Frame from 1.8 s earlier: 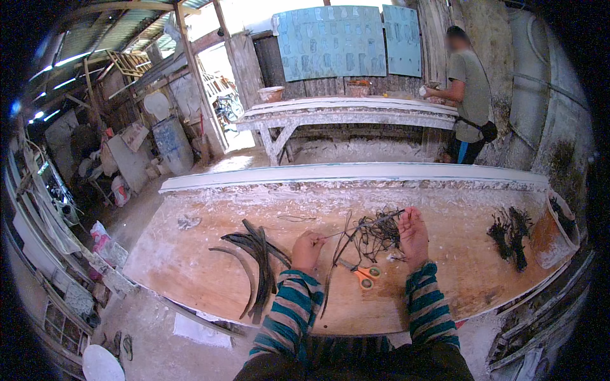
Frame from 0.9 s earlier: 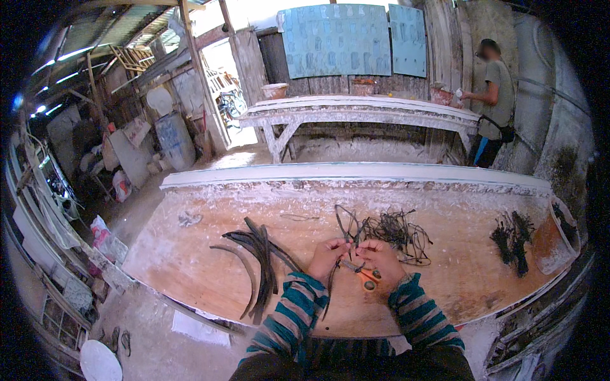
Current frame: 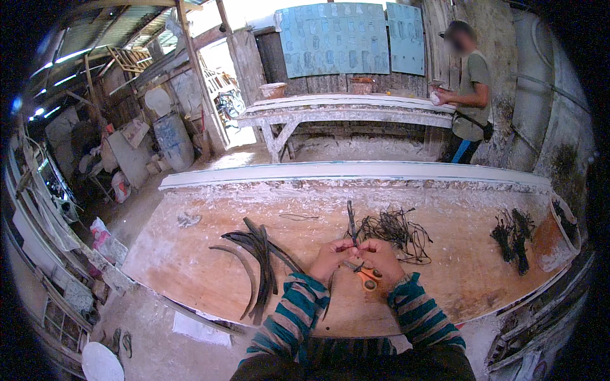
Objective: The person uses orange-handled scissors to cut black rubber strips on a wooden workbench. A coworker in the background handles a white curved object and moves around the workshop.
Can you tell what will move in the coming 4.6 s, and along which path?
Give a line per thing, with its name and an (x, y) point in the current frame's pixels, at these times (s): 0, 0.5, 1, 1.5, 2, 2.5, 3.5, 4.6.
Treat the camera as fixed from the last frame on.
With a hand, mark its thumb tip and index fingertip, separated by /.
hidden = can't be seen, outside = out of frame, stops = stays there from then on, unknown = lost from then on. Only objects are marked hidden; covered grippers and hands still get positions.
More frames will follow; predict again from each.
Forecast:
thin black rubber strip: (352, 224) (338, 242) (333, 241) (340, 222) (340, 221) (330, 225) (333, 223) (327, 238)
left hand: (353, 248)/(356, 246) (322, 228)/(326, 228) (309, 228)/(308, 219) (352, 248)/(353, 239) (352, 246)/(354, 248) (351, 245)/(351, 249) (346, 242)/(349, 246) (354, 248)/(353, 244)

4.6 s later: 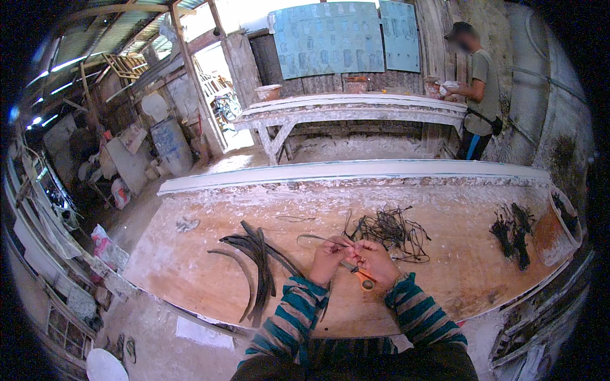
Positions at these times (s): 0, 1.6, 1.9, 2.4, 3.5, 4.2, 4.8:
thin black rubber strip: (324, 239) (350, 234) (347, 236) (349, 243) (349, 245) (351, 245) (354, 245)

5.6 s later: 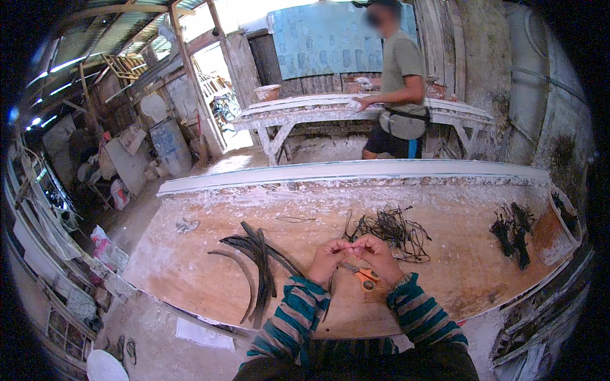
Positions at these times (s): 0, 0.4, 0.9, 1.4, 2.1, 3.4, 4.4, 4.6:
thin black rubber strip: (351, 247) (350, 245) (352, 248) (354, 247) (350, 240) (348, 239) (370, 253) (372, 251)
left hand: (350, 250)/(351, 247) (343, 244)/(343, 243) (346, 247)/(348, 239) (345, 244)/(346, 240) (335, 239)/(332, 241) (332, 238)/(329, 242) (361, 270)/(360, 268) (362, 268)/(359, 267)
right hand: (356, 249)/(355, 247) (355, 250)/(361, 248) (368, 237)/(369, 234) (357, 246)/(358, 234) (373, 237)/(365, 231) (367, 242)/(367, 242) (377, 236)/(379, 233) (381, 232)/(382, 226)

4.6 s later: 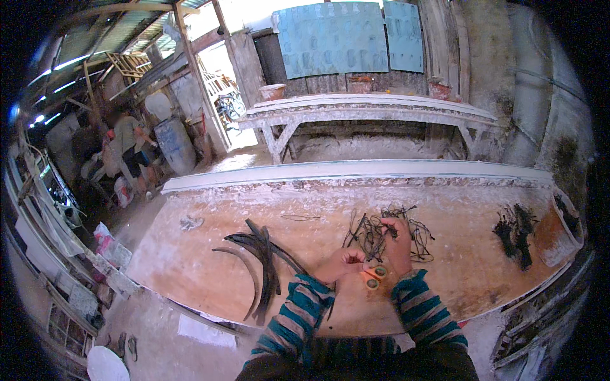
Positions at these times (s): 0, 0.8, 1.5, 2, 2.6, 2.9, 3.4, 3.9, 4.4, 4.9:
thin black rubber strip: (376, 250) (338, 250) (373, 247) (334, 248) (351, 249) (367, 255) (371, 243) (337, 254) (351, 250) (381, 250)
left hand: (366, 267)/(362, 266) (331, 239)/(331, 237) (363, 264)/(359, 266) (329, 233)/(326, 235) (343, 243)/(344, 244) (362, 260)/(360, 261) (361, 253)/(354, 256) (337, 235)/(333, 239) (348, 243)/(349, 245) (376, 271)/(376, 272)
right hand: (384, 231)/(385, 225) (347, 272)/(348, 269) (383, 233)/(381, 223) (345, 270)/(345, 264) (350, 264)/(354, 261) (368, 241)/(371, 239) (380, 234)/(380, 229) (343, 278)/(341, 273) (353, 261)/(357, 259) (380, 234)/(384, 234)

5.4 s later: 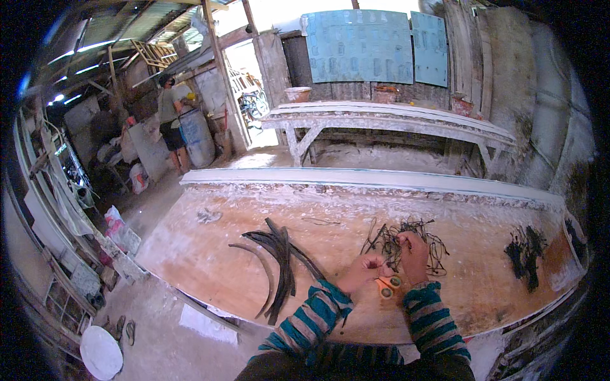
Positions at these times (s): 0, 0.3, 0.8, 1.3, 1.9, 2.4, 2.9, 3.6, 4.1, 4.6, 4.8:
thin black rubber strip: (394, 257) (378, 245) (355, 257) (374, 253) (393, 260) (395, 262) (368, 245) (361, 245) (415, 239) hidden hidden
thin black rubber strip: (367, 250) (367, 250) (367, 250) (367, 250) (367, 250) (367, 250) (367, 250) (367, 250) (367, 250) (367, 250) (356, 277)
left hand: (387, 270)/(384, 270) (363, 244)/(361, 245) (352, 239)/(350, 241) (371, 255)/(373, 252) (390, 282)/(388, 282) (388, 284)/(388, 282) (349, 240)/(349, 240) (342, 235)/(340, 235) (363, 262)/(358, 260) stops
right hand: (402, 239)/(402, 237) (393, 247)/(395, 244) (363, 281)/(361, 277) (376, 260)/(380, 258) (398, 245)/(395, 241) (397, 244)/(396, 242) (386, 252)/(387, 250) (379, 256)/(381, 257) (414, 237)/(416, 235) (398, 246)/(399, 241) (394, 249)/(395, 242)

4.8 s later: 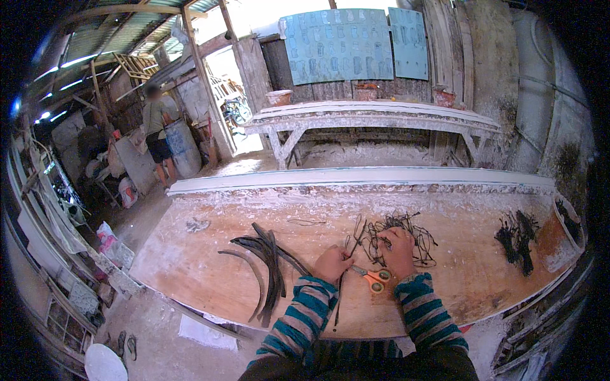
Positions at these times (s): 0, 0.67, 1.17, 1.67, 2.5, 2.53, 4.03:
thin black rubber strip: (343, 274) (343, 269) (345, 252) (352, 243) (371, 234) (372, 233) (352, 229)
left hand: (353, 259)/(345, 258) (353, 255)/(351, 253) (348, 245)/(348, 244) (348, 245)/(350, 240) (349, 248)/(353, 241) (349, 246)/(352, 240) (357, 246)/(359, 250)
right hand: (382, 244)/(382, 237) (375, 249)/(375, 235) (381, 242)/(378, 230) (383, 234)/(377, 233) (428, 218)/(419, 211) (429, 218)/(421, 210) (365, 254)/(365, 252)

